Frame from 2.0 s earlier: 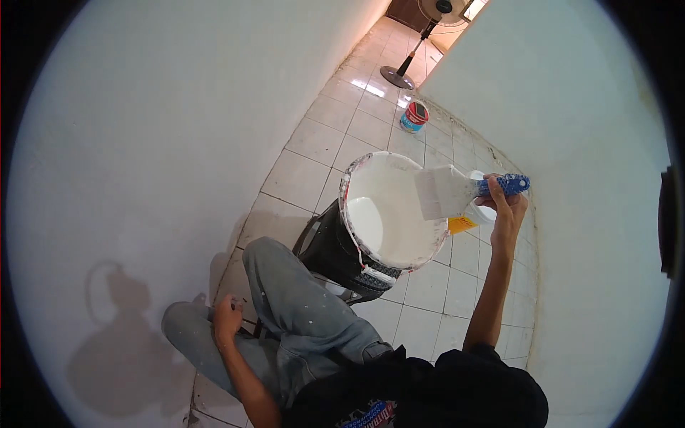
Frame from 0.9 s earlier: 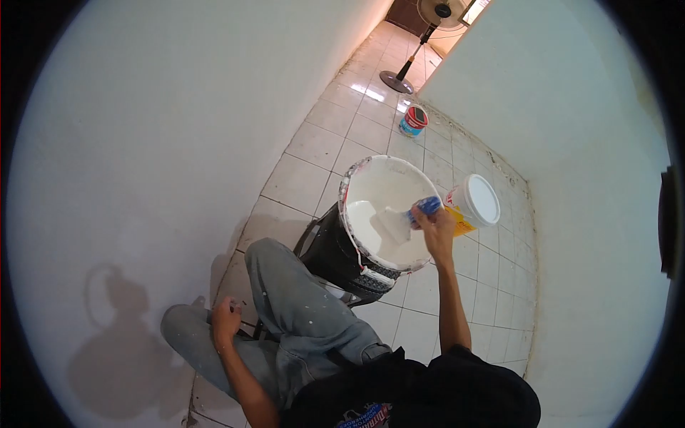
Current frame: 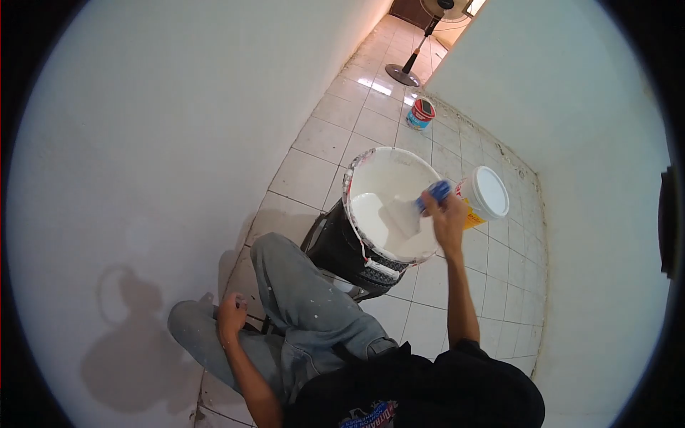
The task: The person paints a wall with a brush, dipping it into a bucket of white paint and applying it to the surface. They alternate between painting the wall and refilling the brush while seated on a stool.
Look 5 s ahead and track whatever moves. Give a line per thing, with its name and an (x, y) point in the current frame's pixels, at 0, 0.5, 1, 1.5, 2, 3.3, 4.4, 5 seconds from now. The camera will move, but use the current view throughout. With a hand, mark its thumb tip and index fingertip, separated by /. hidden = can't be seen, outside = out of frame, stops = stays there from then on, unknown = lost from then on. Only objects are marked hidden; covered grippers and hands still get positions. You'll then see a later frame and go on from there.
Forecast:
wide paintbrush with blue handle: (417, 208) (461, 188) (507, 148) (413, 201) (459, 184) (470, 174) (174, 280) (155, 305)
left hand: (244, 302)/(240, 298) (243, 302)/(240, 299) (243, 302)/(241, 299) (245, 303)/(240, 299) (244, 303)/(241, 300) (245, 303)/(241, 300) (187, 309)/(191, 293) (168, 314)/(171, 303)
right hand: (426, 193)/(427, 197) (485, 169)/(482, 173) (552, 136)/(541, 131) (424, 190)/(425, 191) (486, 165)/(480, 168) (509, 163)/(500, 166) (231, 288)/(228, 280) (215, 324)/(212, 312)

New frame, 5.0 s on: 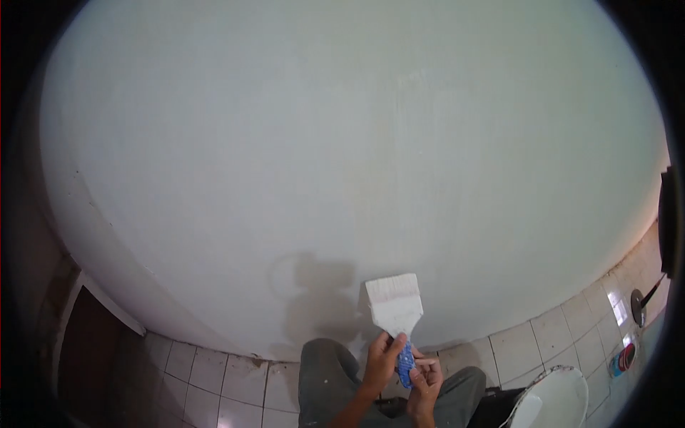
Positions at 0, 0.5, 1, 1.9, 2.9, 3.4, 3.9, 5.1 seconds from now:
wide paintbrush with blue handle: (400, 324) (394, 323) (385, 268) (319, 12) (349, 99) (292, 35) (285, 76) (386, 345)
left hand: (401, 336)/(406, 334) (395, 329)/(401, 328) (388, 266)/(392, 262) outside/(332, 0) (350, 91)/(368, 101) (289, 29)/(309, 37) (282, 57)/(300, 66) (387, 346)/(388, 346)
right hand: (415, 368)/(419, 362) (415, 375)/(414, 374) stops

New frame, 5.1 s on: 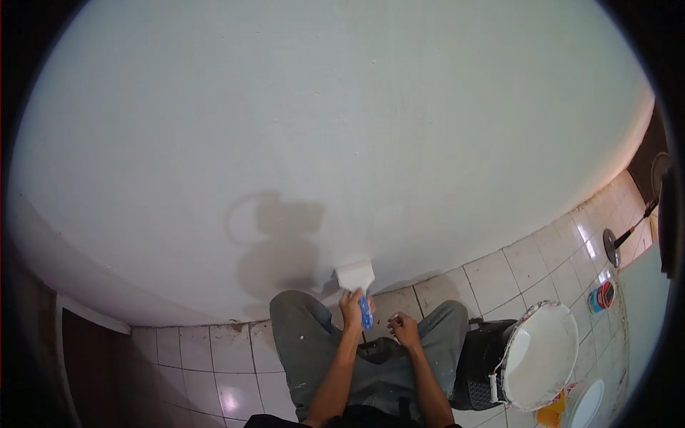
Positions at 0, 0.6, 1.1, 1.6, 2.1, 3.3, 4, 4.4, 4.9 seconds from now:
wide paintbrush with blue handle: (360, 289) (343, 214) (361, 306) (363, 251) (369, 283) (366, 294) (360, 289) (361, 304) (356, 305)
left hand: (361, 290)/(361, 290) (344, 214)/(347, 210) (361, 302)/(362, 306) (361, 250)/(366, 252) (367, 279)/(369, 291) (363, 285)/(365, 300) (357, 286)/(360, 296) (360, 298)/(362, 307) (354, 298)/(358, 307)
right hand: (393, 321)/(391, 320) (394, 324)/(393, 321) (393, 324)/(394, 321) (396, 326)/(395, 323) (392, 328)/(394, 323) (379, 320)/(380, 313) (370, 340)/(370, 336) (375, 337)/(376, 332) (375, 337)/(377, 330)

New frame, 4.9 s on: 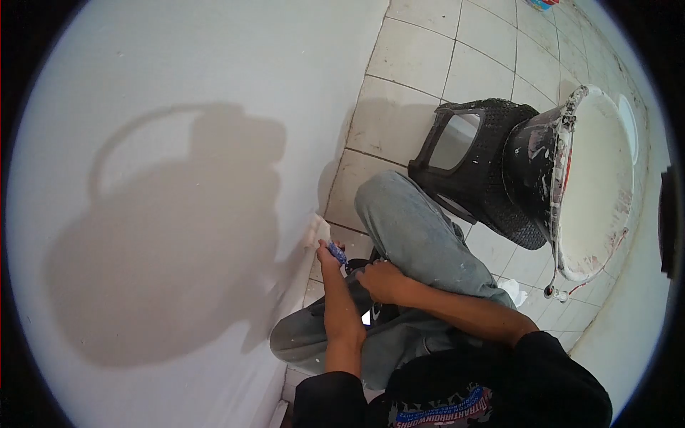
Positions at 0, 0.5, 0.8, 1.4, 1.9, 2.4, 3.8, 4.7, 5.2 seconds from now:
wide paintbrush with blue handle: (325, 240) (318, 244) (303, 278) outside (298, 322) (322, 308) hidden hidden outside
left hand: (316, 237)/(329, 238) (307, 241)/(318, 243) (292, 278)/(310, 282) unknown
right hand: (372, 292)/(366, 281) (370, 291)/(367, 282) (370, 292)/(366, 282) (371, 291)/(365, 283) (370, 289)/(359, 281) (347, 332)/(323, 335) unknown

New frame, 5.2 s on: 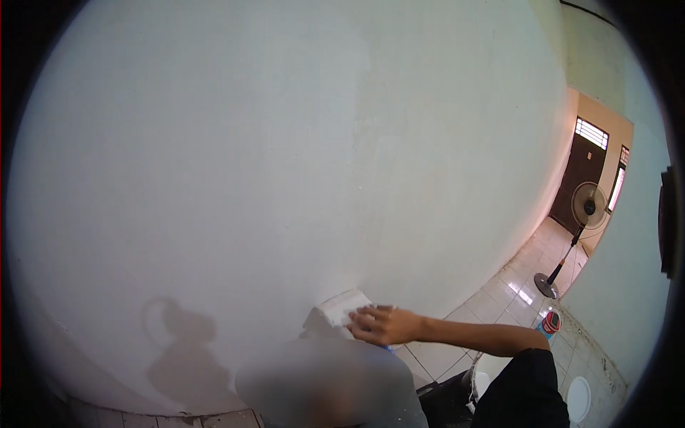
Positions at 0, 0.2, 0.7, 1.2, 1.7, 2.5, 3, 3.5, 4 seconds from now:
wide paintbrush with blue handle: (356, 319) (365, 258) (411, 70) (368, 254) (389, 217) outside (351, 312) (407, 122) (344, 315)
left hand: (340, 395)/(340, 396) (339, 394)/(338, 395) (342, 395)/(340, 396) (345, 394)/(343, 398) (345, 395)/(342, 397) (345, 396)/(342, 398) (347, 404)/(344, 405) stops
right hand: (365, 334)/(353, 326) (378, 263)/(357, 256) (407, 79)/(405, 63) (375, 269)/(366, 261) (394, 220)/(387, 214) (404, 7)/outside (349, 316)/(345, 309) (389, 125)/(395, 112) (344, 320)/(340, 314)

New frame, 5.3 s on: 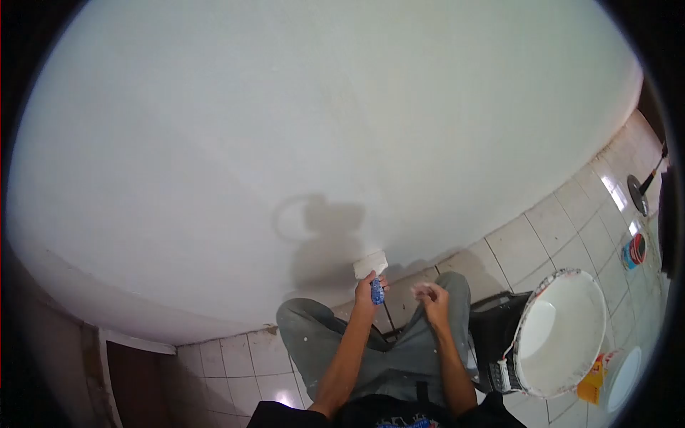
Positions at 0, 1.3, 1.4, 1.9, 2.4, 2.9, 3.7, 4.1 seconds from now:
wide paintbrush with blue handle: (374, 274) (372, 261) (374, 270) (273, 187) (102, 17) (143, 67) (93, 44) (58, 82)
left hand: (371, 268)/(377, 272) (373, 257)/(379, 259) (375, 267)/(381, 270) (270, 165)/(283, 170) unknown
right hand: (424, 296)/(418, 287) (421, 296)/(415, 294) (421, 297)/(415, 294) (418, 299)/(414, 298) (414, 301)/(411, 300) (416, 304)/(413, 303) (412, 303)/(416, 295) (410, 307)/(415, 297)

